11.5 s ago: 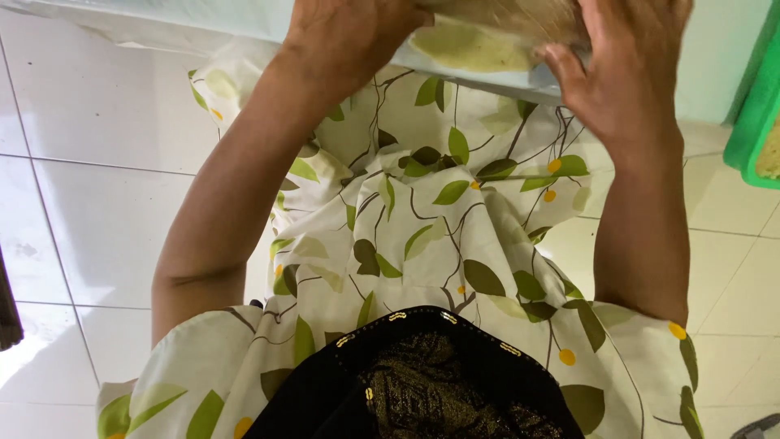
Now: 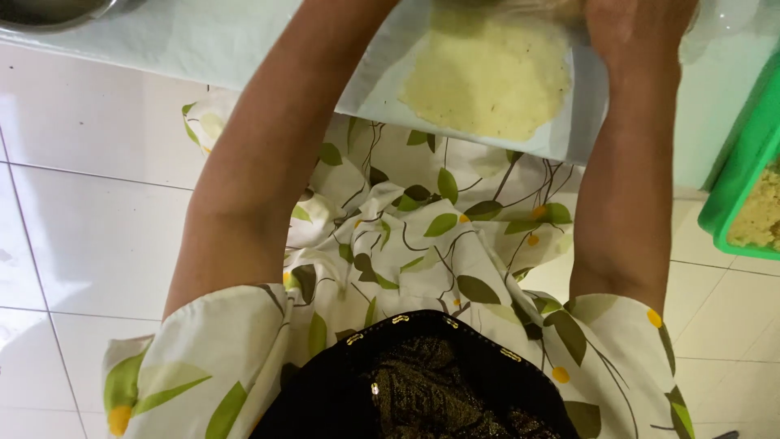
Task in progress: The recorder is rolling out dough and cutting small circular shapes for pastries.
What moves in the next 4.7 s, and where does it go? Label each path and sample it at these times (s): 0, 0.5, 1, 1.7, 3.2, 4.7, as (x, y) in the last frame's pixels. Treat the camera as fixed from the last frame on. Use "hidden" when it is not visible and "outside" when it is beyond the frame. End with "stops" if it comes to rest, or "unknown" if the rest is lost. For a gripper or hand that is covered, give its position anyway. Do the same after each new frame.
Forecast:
plastic-wrapped wooden rolling pin: hidden hidden (509, 33) (502, 110) (689, 167) (689, 167)
small translucent plastic cutter cup: (729, 15) (729, 15) (729, 15) (729, 15) (667, 50) (460, 23)

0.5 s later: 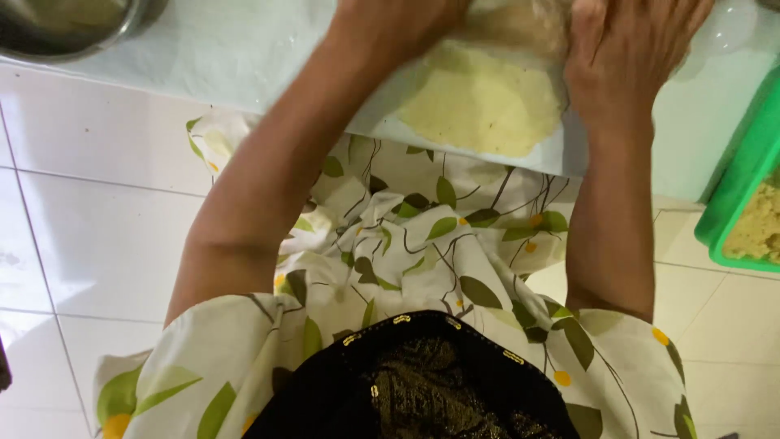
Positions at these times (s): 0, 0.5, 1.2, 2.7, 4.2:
plastic-wrapped wooden rolling pin: hidden (525, 63) (513, 142) (710, 216) (710, 216)
small translucent plastic cutter cup: (729, 24) (729, 24) (729, 24) (689, 60) (471, 31)

